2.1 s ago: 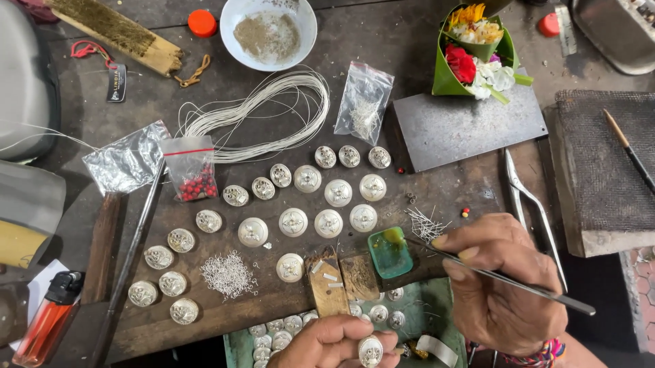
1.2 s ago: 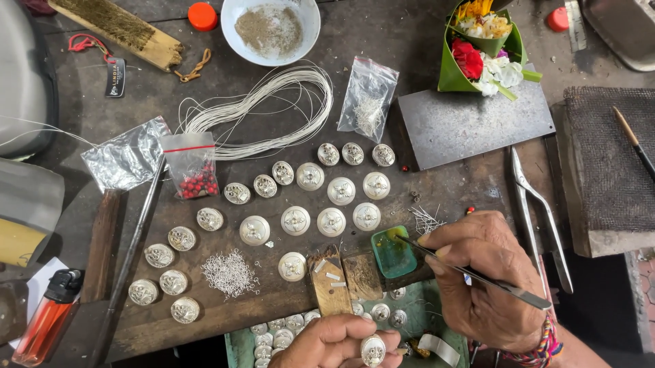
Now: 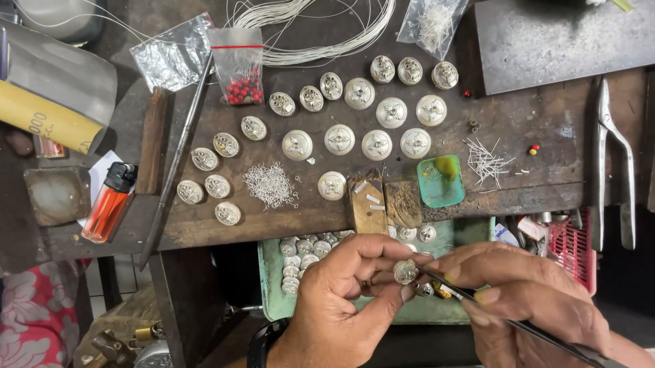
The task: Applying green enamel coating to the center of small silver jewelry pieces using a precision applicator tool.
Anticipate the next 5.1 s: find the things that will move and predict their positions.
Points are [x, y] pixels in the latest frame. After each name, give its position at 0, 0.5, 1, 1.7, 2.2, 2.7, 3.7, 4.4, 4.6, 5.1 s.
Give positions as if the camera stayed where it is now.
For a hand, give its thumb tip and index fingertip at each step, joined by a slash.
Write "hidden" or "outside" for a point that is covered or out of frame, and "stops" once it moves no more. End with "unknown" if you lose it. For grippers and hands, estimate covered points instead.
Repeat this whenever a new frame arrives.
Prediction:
metal tweezers: [522, 322] [517, 323] [530, 324] [547, 311] [544, 312] [544, 281] [537, 280] [533, 307] [535, 307] [583, 284]
right hand: [482, 308]/[480, 308] [472, 301]/[473, 299] [467, 293]/[478, 302] [482, 295]/[490, 286] [482, 295]/[491, 286] [488, 280]/[501, 272] [481, 274]/[494, 268] [475, 292]/[477, 288] [477, 295]/[477, 285] [520, 258]/[529, 260]

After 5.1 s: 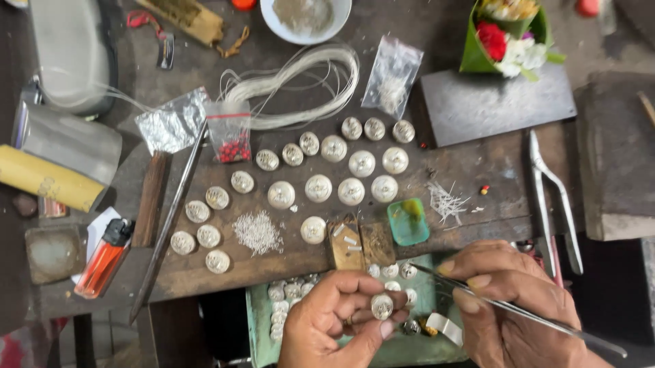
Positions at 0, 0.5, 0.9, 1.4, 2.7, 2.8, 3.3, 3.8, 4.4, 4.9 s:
metal tweezers: [517, 309] [492, 243] [485, 242] [480, 241] [481, 344] [481, 344] [477, 346] [479, 346] stops
right hand: [467, 290]/[475, 290] [460, 228]/[465, 230] [455, 227]/[464, 228] [451, 227]/[459, 227] [437, 327]/[439, 322] [434, 325]/[437, 325] [432, 327]/[436, 326] [432, 328]/[436, 327] [436, 328]/[441, 325] [434, 327]/[436, 321]

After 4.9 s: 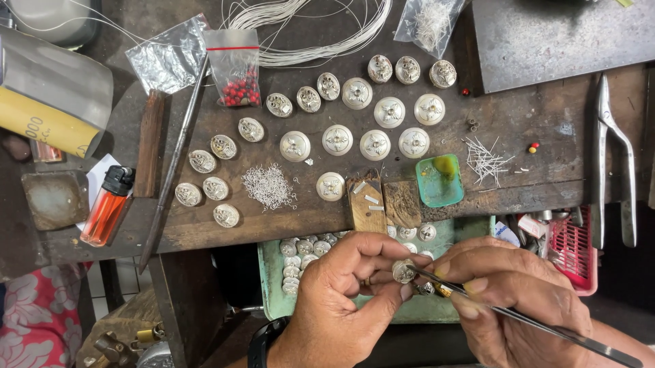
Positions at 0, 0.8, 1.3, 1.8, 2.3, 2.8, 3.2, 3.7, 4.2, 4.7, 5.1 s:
metal tweezers: [525, 319] [528, 320] [579, 293] [542, 303] [539, 311] [538, 305] [586, 303] outside outside [604, 344] [594, 361]
ornate oval silver jewelry piece: [403, 271] [403, 271] [406, 275] [407, 285] [409, 290] [409, 286] [411, 290] [417, 308] [423, 316] [423, 328] [421, 327]
left hand: [412, 285]/[407, 257] [412, 285]/[406, 256] [413, 293]/[407, 261] [416, 305]/[408, 272] [414, 305]/[411, 274] [416, 303]/[410, 273] [416, 306]/[414, 279] [428, 324]/[419, 299] [431, 331]/[422, 307] [437, 345]/[424, 317] [440, 347]/[423, 312]
right hand: [466, 297]/[470, 292] [472, 300]/[477, 295] [517, 284]/[535, 267] [501, 315]/[505, 288] [499, 324]/[504, 295] [497, 319]/[505, 290] [539, 306]/[552, 282] [627, 321]/[651, 292] [596, 330]/[621, 307] [542, 331]/[577, 322] [522, 344]/[538, 327]

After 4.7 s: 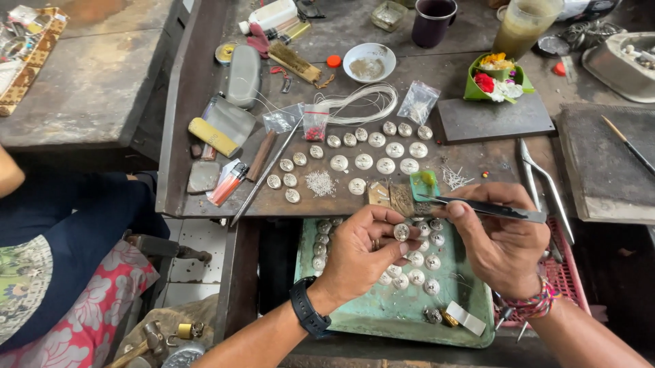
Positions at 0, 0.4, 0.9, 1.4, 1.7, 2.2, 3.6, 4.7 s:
metal tweezers: [483, 208] [480, 217] [484, 223] [471, 209] [460, 216] [452, 220] [484, 216] hidden
ornate oval silver jewelry piece: [401, 232] [400, 230] [401, 227] [399, 227] [396, 219] stops
left hand: [410, 244]/[402, 225] [410, 241]/[401, 222] [411, 237]/[403, 219] [410, 238]/[402, 221] [402, 232]/[399, 213] stops
right hand: [453, 204]/[470, 200] [446, 213]/[453, 205] [447, 213]/[449, 205] [444, 203]/[442, 197] [436, 216]/[437, 204] [426, 218]/[425, 214] [482, 206]/[464, 217] [407, 230]/[431, 227]

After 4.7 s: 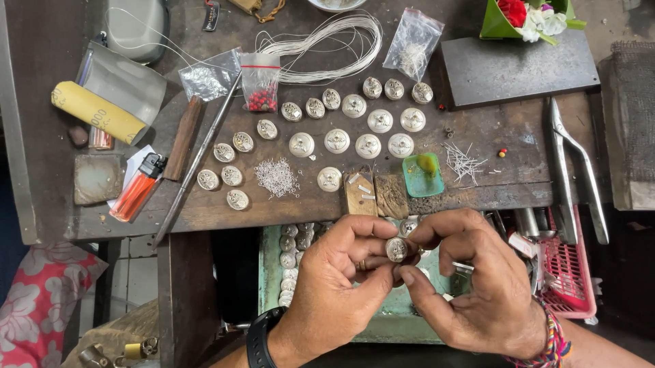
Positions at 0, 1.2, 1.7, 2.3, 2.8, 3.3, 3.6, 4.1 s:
metal tweezers: hidden [520, 201] [495, 107] [484, 103] [480, 103] [477, 105] [495, 126] [459, 189]
ornate oval silver jewelry piece: [396, 249] [452, 185] [441, 126] [436, 127] stops
left hand: [403, 269]/[395, 234] [404, 291]/[413, 263] [413, 317]/[426, 283] [414, 319]/[425, 284] [414, 321]/[426, 284] [413, 322]/[427, 285] [414, 320]/[424, 281] [405, 316]/[416, 282]
right hand: [408, 268]/[447, 270] [457, 201]/[477, 181] [448, 142]/[483, 140] [442, 139]/[471, 133] [441, 142]/[472, 132] [441, 143]/[466, 130] [439, 160]/[465, 140] [420, 210]/[424, 161]

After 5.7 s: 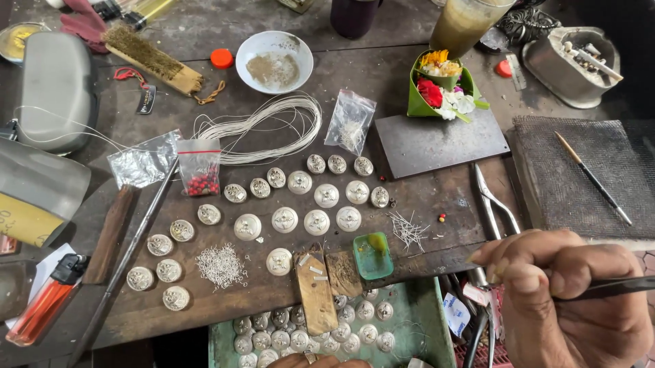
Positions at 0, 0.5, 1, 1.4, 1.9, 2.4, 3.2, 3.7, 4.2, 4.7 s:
metal tweezers: [604, 288] [602, 295] [621, 273] [625, 278] [597, 285] [585, 285] [540, 315] [513, 322] [553, 255] [458, 363]
right hand: [527, 271]/[565, 285] [518, 264]/[568, 303] [529, 282]/[575, 284] [554, 286]/[579, 275] [513, 280]/[559, 289] [489, 265]/[555, 285] [578, 318]/[532, 296] [563, 348]/[511, 304] [609, 286]/[579, 237] outside/[428, 345]

